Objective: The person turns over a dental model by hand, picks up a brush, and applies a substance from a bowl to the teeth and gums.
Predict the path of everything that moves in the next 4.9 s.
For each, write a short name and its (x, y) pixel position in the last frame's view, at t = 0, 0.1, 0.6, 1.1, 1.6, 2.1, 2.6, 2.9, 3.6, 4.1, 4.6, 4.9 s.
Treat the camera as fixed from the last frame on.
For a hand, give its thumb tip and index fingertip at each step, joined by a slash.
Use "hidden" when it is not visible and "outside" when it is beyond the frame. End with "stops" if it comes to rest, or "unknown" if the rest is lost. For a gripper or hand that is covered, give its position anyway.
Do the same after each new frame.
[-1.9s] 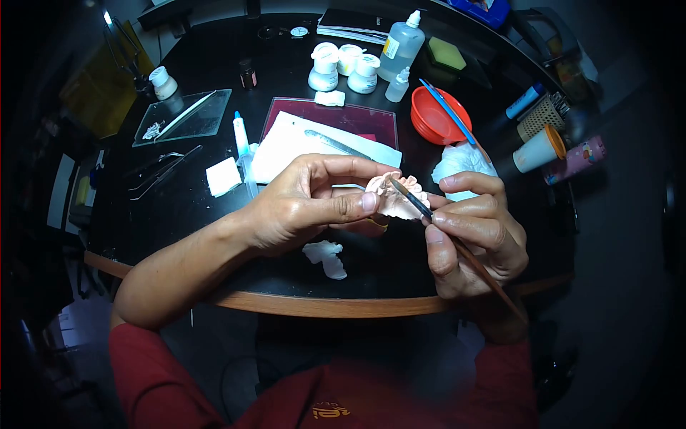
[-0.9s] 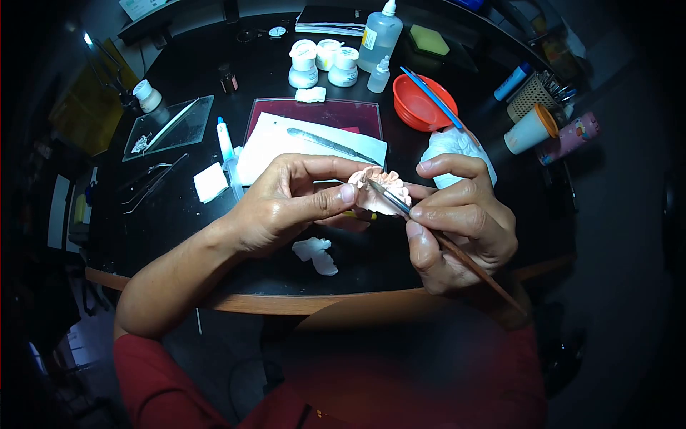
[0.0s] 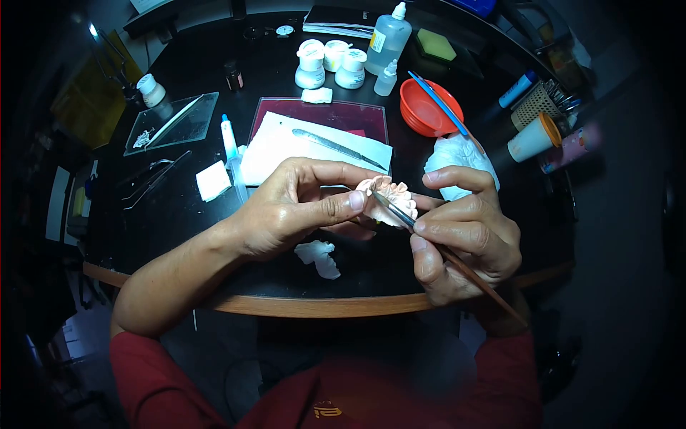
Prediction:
pale pink dental model: (387, 201) (387, 201) (372, 190) (362, 200) (363, 208) stops
wooden-handled brush: (449, 255) (450, 254) (463, 238) (453, 251) (453, 254) (452, 259) (452, 255) (454, 254) (459, 253) (454, 253) stops
left hand: (363, 197)/(385, 181) (364, 198)/(385, 181) (368, 222)/(374, 174) (359, 227)/(369, 178) (357, 229)/(375, 185) (355, 231)/(376, 191) (355, 233)/(373, 191) (353, 234)/(373, 190) (358, 230)/(372, 190) (355, 235)/(371, 189) stops
right hand: (415, 231)/(418, 224) (417, 229)/(420, 223) (432, 229)/(430, 206) (416, 233)/(424, 230) (417, 236)/(422, 232) (414, 241)/(418, 237) (411, 236)/(416, 232) (415, 237)/(419, 232) (416, 238)/(422, 234) (413, 238)/(418, 233) stops

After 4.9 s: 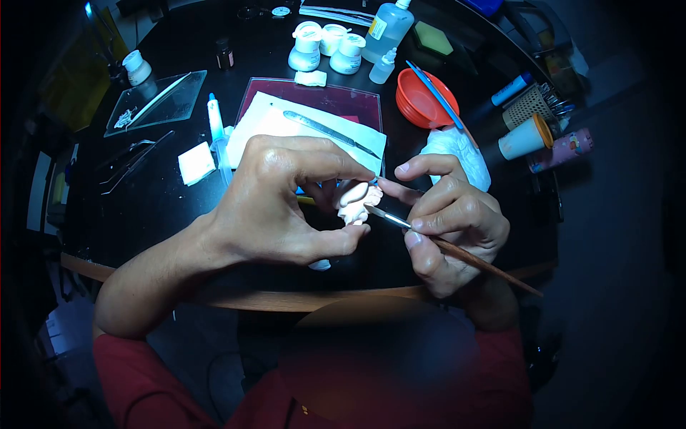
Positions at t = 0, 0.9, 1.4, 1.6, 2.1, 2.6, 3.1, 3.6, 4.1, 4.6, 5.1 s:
wooden-handled brush: (453, 250) (457, 254) (456, 257) (455, 256) (461, 257) (462, 257) (460, 257) (469, 247) stops
right hand: (413, 231)/(417, 224) (416, 235)/(417, 229) (417, 234)/(423, 232) (417, 234)/(423, 232) (422, 237)/(429, 233) (423, 239)/(430, 234) (420, 244)/(427, 237) (430, 230)/(439, 223) (426, 232)/(434, 221) stops

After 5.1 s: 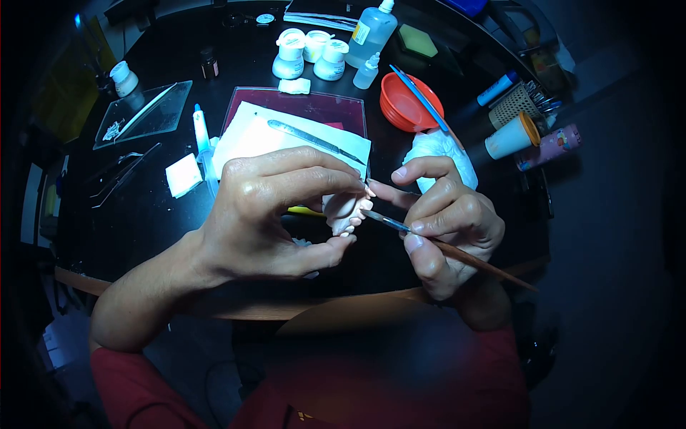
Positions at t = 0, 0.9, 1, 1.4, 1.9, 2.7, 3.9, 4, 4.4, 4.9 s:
right hand: (410, 240)/(418, 229) (410, 240)/(414, 237) (414, 242)/(416, 239) (407, 245)/(413, 239) (408, 237)/(412, 230) (413, 241)/(422, 234) (425, 231)/(430, 225) (423, 228)/(428, 222) (421, 230)/(425, 228) (415, 229)/(424, 224)

